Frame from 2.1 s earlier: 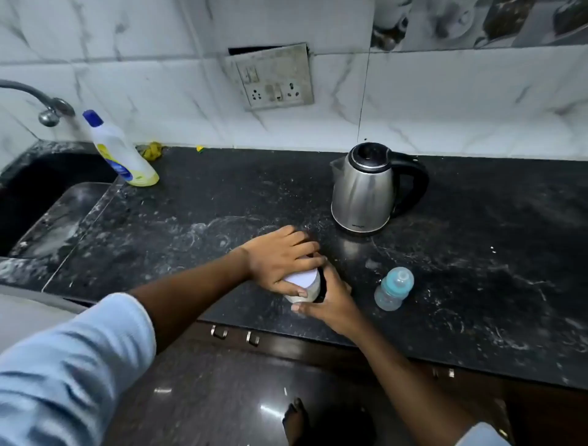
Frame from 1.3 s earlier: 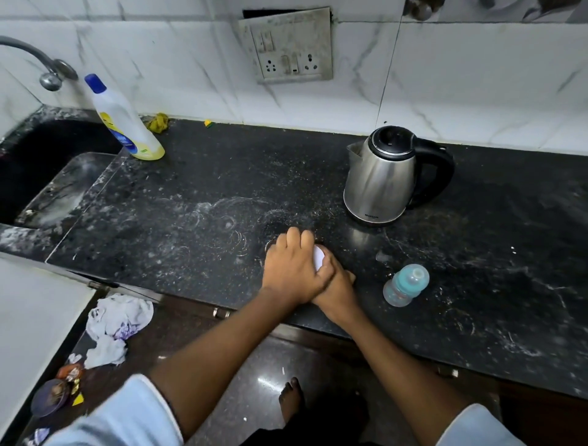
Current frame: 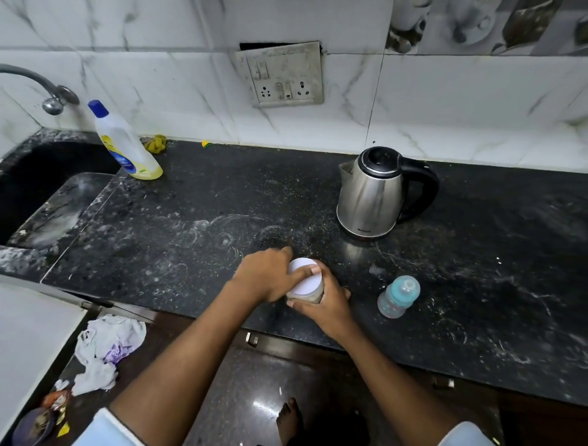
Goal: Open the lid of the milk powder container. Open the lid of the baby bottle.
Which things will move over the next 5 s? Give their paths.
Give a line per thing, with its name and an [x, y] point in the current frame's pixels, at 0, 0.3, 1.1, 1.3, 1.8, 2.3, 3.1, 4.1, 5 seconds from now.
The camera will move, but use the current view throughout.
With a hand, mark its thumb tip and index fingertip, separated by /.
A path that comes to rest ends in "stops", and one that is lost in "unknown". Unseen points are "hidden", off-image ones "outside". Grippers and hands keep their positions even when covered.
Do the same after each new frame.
lavender round jar lid: [304, 275] [307, 283] [308, 285] [312, 277] [248, 267] [250, 281] stops
milk powder jar: [308, 293] [310, 295] [310, 295] [316, 292] [303, 282] stops
clear plastic bottle cap: [406, 287] [406, 287] [406, 287] [406, 287] [406, 287] [406, 287] [406, 287] [403, 282] [458, 285]
turquoise bottle ring with nipple: [401, 293] [401, 293] [401, 293] [401, 293] [401, 293] [401, 293] [401, 293] [393, 282] [395, 288]
left hand: [318, 268]/[286, 267] [295, 296]/[330, 272] [293, 299]/[327, 271] [307, 293]/[313, 263] [266, 283]/[237, 256] [265, 297]/[225, 249] [387, 311]/[377, 265] [408, 310]/[401, 292] [412, 310]/[396, 284]
right hand: [285, 303]/[305, 262] [287, 305]/[308, 269] [286, 306]/[306, 267] [285, 305]/[309, 263] [289, 308]/[310, 265] [289, 307]/[309, 265] [415, 270]/[420, 245] [387, 293]/[399, 265] [445, 293]/[463, 265]

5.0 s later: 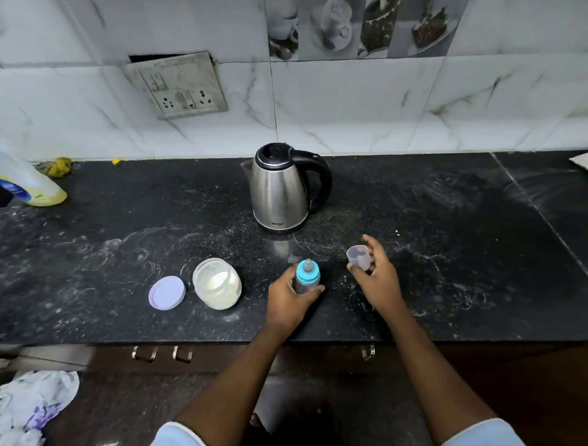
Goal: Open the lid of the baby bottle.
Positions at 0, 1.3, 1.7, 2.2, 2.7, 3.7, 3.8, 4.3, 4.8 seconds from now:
turquoise bottle ring with nipple: [308, 271] [307, 271] [307, 270] [307, 270] [307, 270] [308, 267] [312, 261] [365, 288] [364, 291]
left hand: [322, 289]/[307, 267] [315, 291]/[313, 268] [317, 290]/[313, 266] [316, 292]/[312, 267] [317, 290]/[311, 267] [317, 289]/[311, 265] [320, 288]/[311, 267] [321, 291]/[308, 272] [324, 298]/[291, 256]
right hand: [349, 267]/[360, 239] [297, 281]/[305, 257] [294, 283]/[307, 258] [304, 283]/[302, 259] [305, 286]/[298, 252] [298, 280]/[311, 245] [305, 272]/[317, 239] [358, 298]/[365, 279] [354, 277]/[363, 263]

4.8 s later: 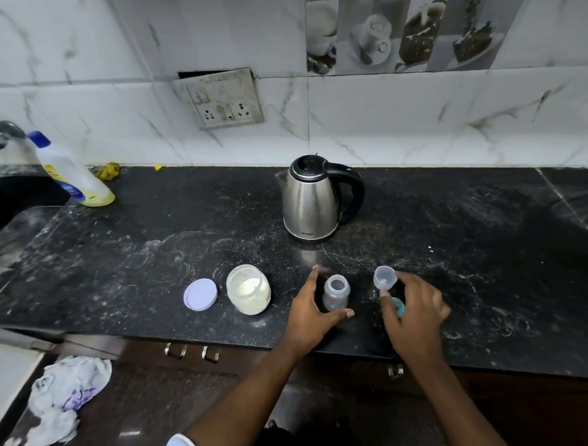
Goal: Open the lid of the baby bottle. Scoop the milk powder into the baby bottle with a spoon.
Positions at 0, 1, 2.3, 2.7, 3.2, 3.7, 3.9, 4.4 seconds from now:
small mint measuring spoon: [251, 288] [252, 286] [247, 278] [245, 276] [250, 266] [278, 253] [316, 255] [361, 279]
left hand: [353, 312]/[321, 267] [265, 299]/[236, 270] [271, 298]/[236, 270] [268, 301]/[234, 273] [264, 300]/[233, 276] [265, 300]/[211, 268] [302, 303]/[277, 268] [354, 310]/[336, 278]
right hand: [386, 293]/[396, 279] [251, 284]/[264, 276] [250, 277]/[254, 278] [243, 280]/[242, 288] [264, 267]/[261, 279] [295, 261]/[285, 267] [335, 267]/[327, 270] [378, 288]/[375, 292]

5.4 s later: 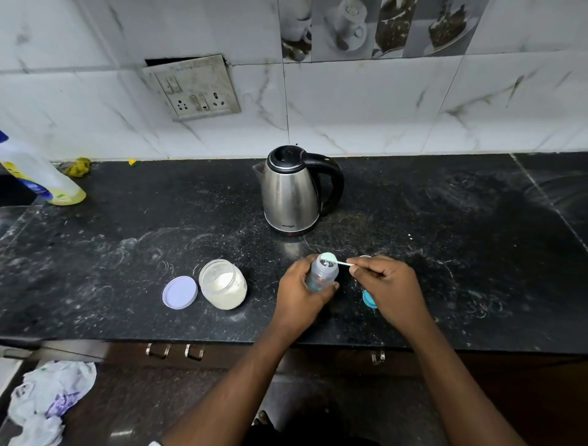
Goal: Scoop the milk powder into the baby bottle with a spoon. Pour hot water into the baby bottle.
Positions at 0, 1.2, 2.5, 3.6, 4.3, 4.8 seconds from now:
clear baby bottle: [322, 274] [316, 274] [305, 289] [313, 282] [297, 243] [304, 222]
small mint measuring spoon: [334, 260] [329, 260] [227, 281] stops
steel electric kettle: [291, 190] [291, 190] [291, 190] [292, 191] [324, 165] [380, 180]
left hand: [335, 285]/[323, 257] [331, 285]/[318, 258] [313, 292]/[308, 279] [322, 291]/[315, 271] [310, 251]/[297, 226] [318, 234]/[301, 205]
right hand: [354, 269]/[349, 258] [350, 273]/[343, 260] [254, 220]/[253, 228] [331, 149]/[323, 169] [380, 113]/[371, 136] [443, 107]/[436, 138]

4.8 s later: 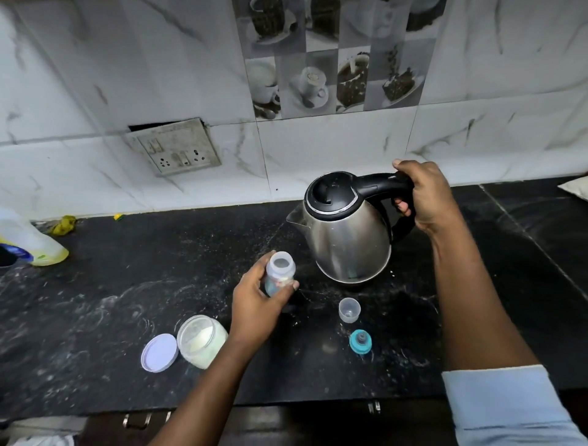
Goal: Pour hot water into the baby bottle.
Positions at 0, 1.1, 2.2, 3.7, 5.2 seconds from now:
clear baby bottle: [279, 273] [292, 286] [290, 286] [291, 284] [281, 316]
steel electric kettle: [347, 229] [361, 260] [366, 259] [361, 260] [278, 243]
left hand: [294, 284]/[277, 256] [307, 298]/[292, 261] [305, 297]/[291, 266] [309, 294]/[295, 262] [298, 322]/[279, 294]
right hand: [395, 160]/[393, 188] [380, 182]/[398, 218] [382, 180]/[398, 216] [383, 181]/[396, 218] [322, 210]/[318, 221]

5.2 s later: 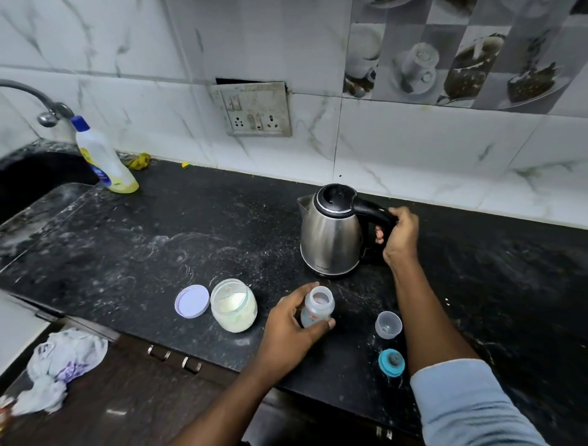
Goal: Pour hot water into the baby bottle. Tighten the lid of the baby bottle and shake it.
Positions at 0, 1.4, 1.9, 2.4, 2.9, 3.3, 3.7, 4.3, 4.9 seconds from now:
clear baby bottle: [317, 307] [328, 324] [332, 329] [335, 331] [328, 334] [321, 349] [325, 349] [341, 317] [340, 315]
turquoise bottle ring with nipple: [391, 362] [391, 362] [392, 367] [387, 327] [342, 326] [337, 341] [331, 335] [341, 281] [335, 272]
left hand: [333, 320]/[321, 284] [340, 343]/[330, 306] [346, 349]/[337, 310] [347, 351]/[341, 313] [353, 346]/[345, 307] [345, 362]/[342, 328] [347, 360]/[340, 322] [351, 312]/[337, 256] [355, 276]/[353, 245]
right hand: [391, 210]/[382, 220] [394, 330]/[404, 314] [375, 366]/[402, 363] [378, 338]/[392, 300] [345, 334]/[331, 302] [340, 353]/[321, 324] [312, 338]/[339, 330] [356, 307]/[334, 290] [365, 301]/[333, 293]

